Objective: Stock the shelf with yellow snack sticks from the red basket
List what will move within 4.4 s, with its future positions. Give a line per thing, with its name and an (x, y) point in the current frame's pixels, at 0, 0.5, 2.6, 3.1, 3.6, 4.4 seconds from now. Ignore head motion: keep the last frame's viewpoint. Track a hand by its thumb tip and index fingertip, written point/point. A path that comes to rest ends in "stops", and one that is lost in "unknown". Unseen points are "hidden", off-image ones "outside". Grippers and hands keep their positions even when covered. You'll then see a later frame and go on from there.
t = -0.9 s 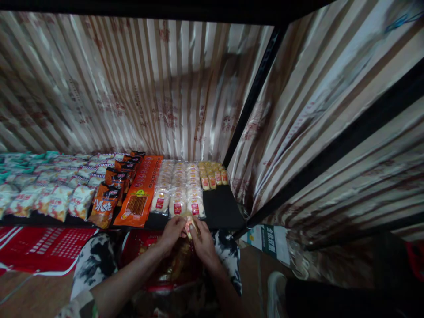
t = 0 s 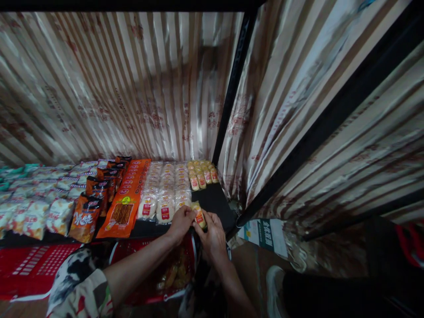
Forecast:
yellow snack stick with red label: (199, 216) (207, 207) (211, 181) stops
left hand: (198, 209)/(192, 215) (204, 211)/(206, 210) unknown
right hand: (198, 221)/(200, 209) (207, 215)/(207, 206) (211, 189)/(213, 182) (209, 188)/(209, 182) (210, 190)/(209, 181) (190, 235)/(185, 234)

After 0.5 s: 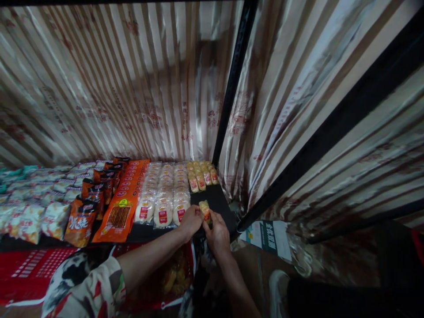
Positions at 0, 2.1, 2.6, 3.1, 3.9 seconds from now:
yellow snack stick with red label: (205, 211) (210, 183) stops
right hand: (206, 219)/(206, 210) (211, 191)/(213, 184) (209, 190)/(209, 183) (210, 192)/(209, 183) (188, 241)/(183, 240)

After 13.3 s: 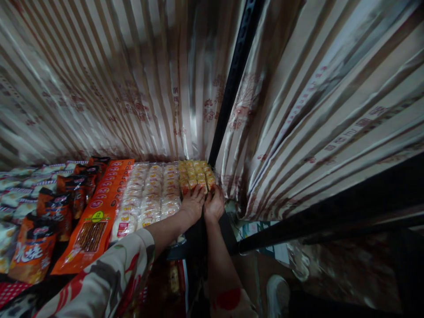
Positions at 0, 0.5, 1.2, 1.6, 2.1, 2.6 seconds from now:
left hand: (201, 205)/(206, 196) (202, 205)/(206, 196) (203, 201)/(206, 196) (207, 205)/(209, 199) (205, 233)/(210, 225) (175, 285)/(184, 275)
right hand: (211, 193)/(213, 185) (210, 195)/(211, 185) (210, 197)/(211, 185) (211, 200)/(210, 190) (207, 225)/(203, 217) (178, 275)/(170, 268)

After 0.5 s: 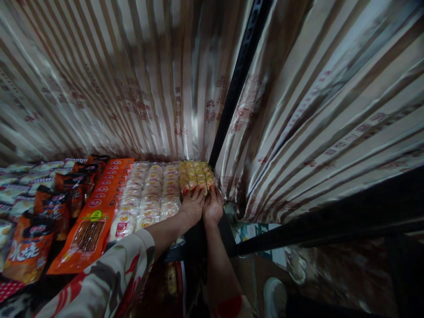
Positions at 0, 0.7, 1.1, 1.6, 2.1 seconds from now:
left hand: (202, 206)/(205, 197) (203, 202)/(206, 198) (206, 206)/(209, 200) (204, 235)/(209, 227) (173, 287)/(183, 277)
right hand: (210, 197)/(211, 186) (210, 198)/(211, 187) (210, 202)/(210, 191) (207, 226)/(203, 218) (177, 277)/(168, 269)

